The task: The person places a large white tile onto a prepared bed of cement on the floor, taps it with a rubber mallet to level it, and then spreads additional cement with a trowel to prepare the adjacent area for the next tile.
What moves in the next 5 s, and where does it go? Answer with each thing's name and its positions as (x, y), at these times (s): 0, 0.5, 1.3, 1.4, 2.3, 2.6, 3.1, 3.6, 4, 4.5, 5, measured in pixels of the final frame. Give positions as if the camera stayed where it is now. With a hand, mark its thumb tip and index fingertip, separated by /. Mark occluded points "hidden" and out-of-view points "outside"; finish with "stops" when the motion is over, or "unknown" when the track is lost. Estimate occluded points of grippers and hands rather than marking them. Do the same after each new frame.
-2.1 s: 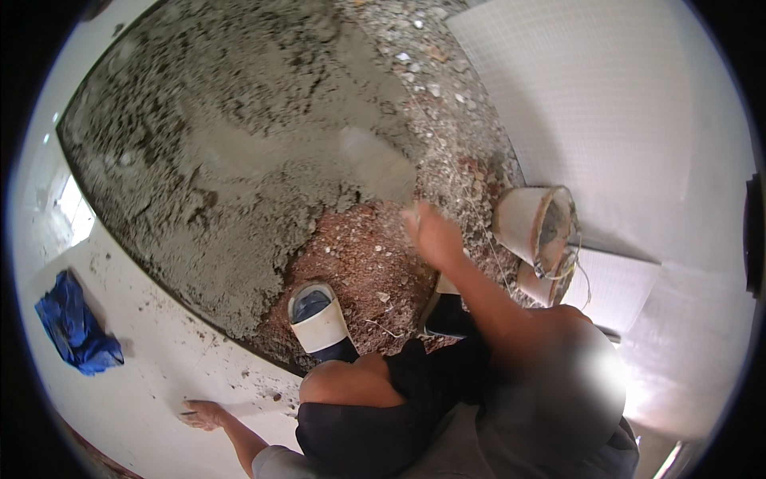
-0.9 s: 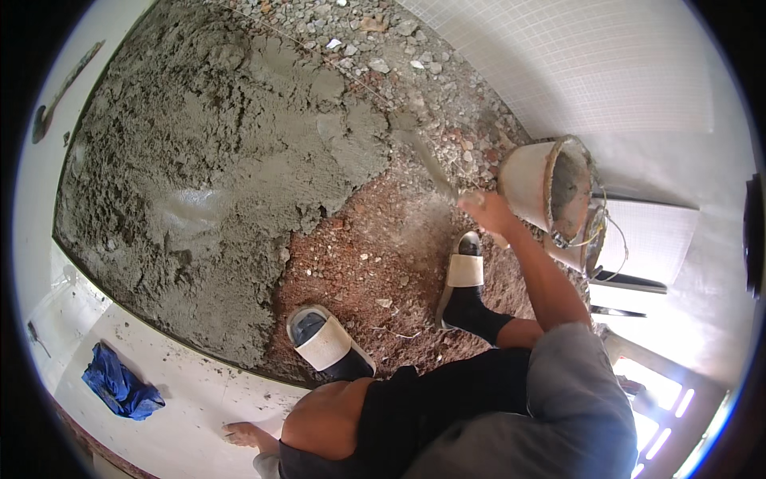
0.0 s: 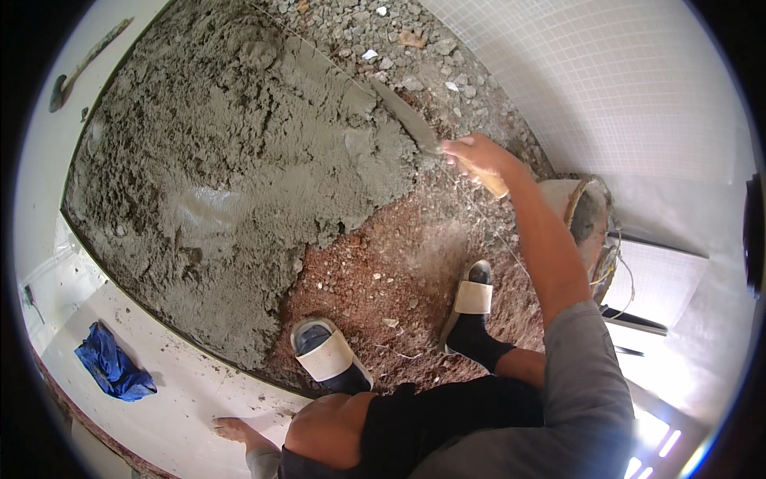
metal trowel with wooden handle: (421, 135) (418, 94) (408, 181) (407, 176) (413, 214) (405, 205) (423, 177) (387, 215) (323, 278) (251, 338) (324, 233)
right hand: (447, 140)/(453, 159) (433, 106)/(439, 129) (445, 216)/(461, 212) (438, 211)/(456, 207) (421, 249)/(430, 248) (424, 247)/(441, 243) (441, 198)/(460, 199) (409, 244)/(422, 249) (355, 303)/(376, 288) (289, 367)/(297, 348) (359, 271)/(376, 252)

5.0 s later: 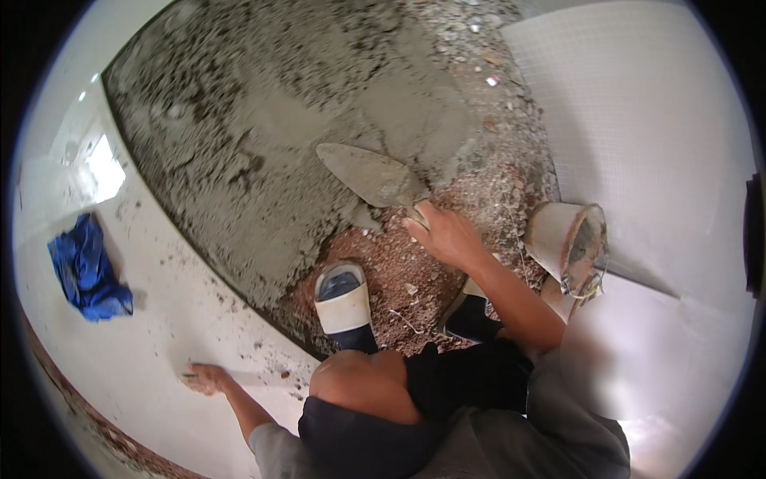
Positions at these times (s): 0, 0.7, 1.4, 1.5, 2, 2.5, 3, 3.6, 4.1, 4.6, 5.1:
metal trowel with wooden handle: (387, 184) (401, 22) outside outside outside outside outside outside outside outside (414, 15)
left hand: (186, 365)/(181, 377) (98, 189)/(86, 196) (109, 189)/(92, 199) unknown
right hand: (413, 224)/(425, 215) (407, 42)/(424, 55) outside outside outside outside/(297, 5) outside outside outside outside/(431, 1) (423, 20)/(445, 36)

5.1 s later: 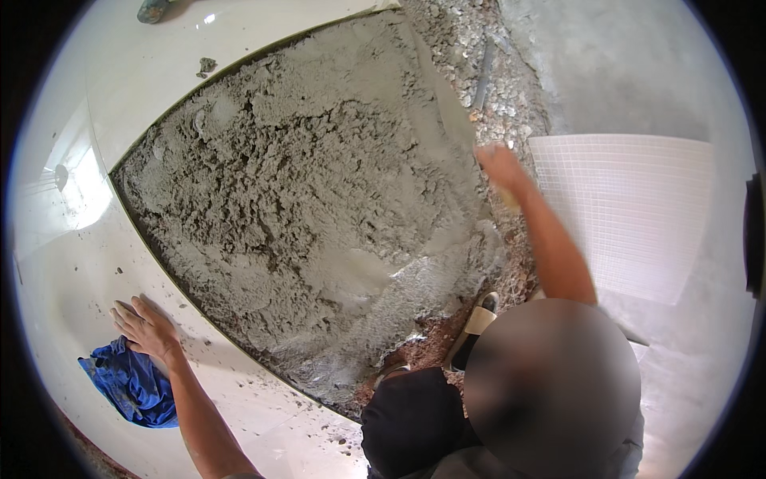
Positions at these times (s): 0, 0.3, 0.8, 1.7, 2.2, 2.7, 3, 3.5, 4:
metal trowel with wooden handle: (463, 134) (470, 129) (364, 154) (475, 221) (336, 118) (206, 179) (259, 256) (292, 238) (454, 291)
left hand: (135, 300)/(113, 303) (136, 298)/(114, 301) (136, 294)/(114, 298) (140, 289)/(117, 293) (145, 290)/(121, 296) (146, 289)/(122, 295) (144, 288)/(120, 295) (140, 288)/(116, 292) (115, 272)/(103, 275)
right hand: (475, 149)/(486, 158) (483, 146)/(492, 153) (394, 185)/(410, 188) (476, 242)/(475, 244) (327, 149)/(330, 163) (222, 209)/(245, 217) (301, 270)/(317, 256) (344, 254)/(362, 240) (473, 314)/(477, 303)

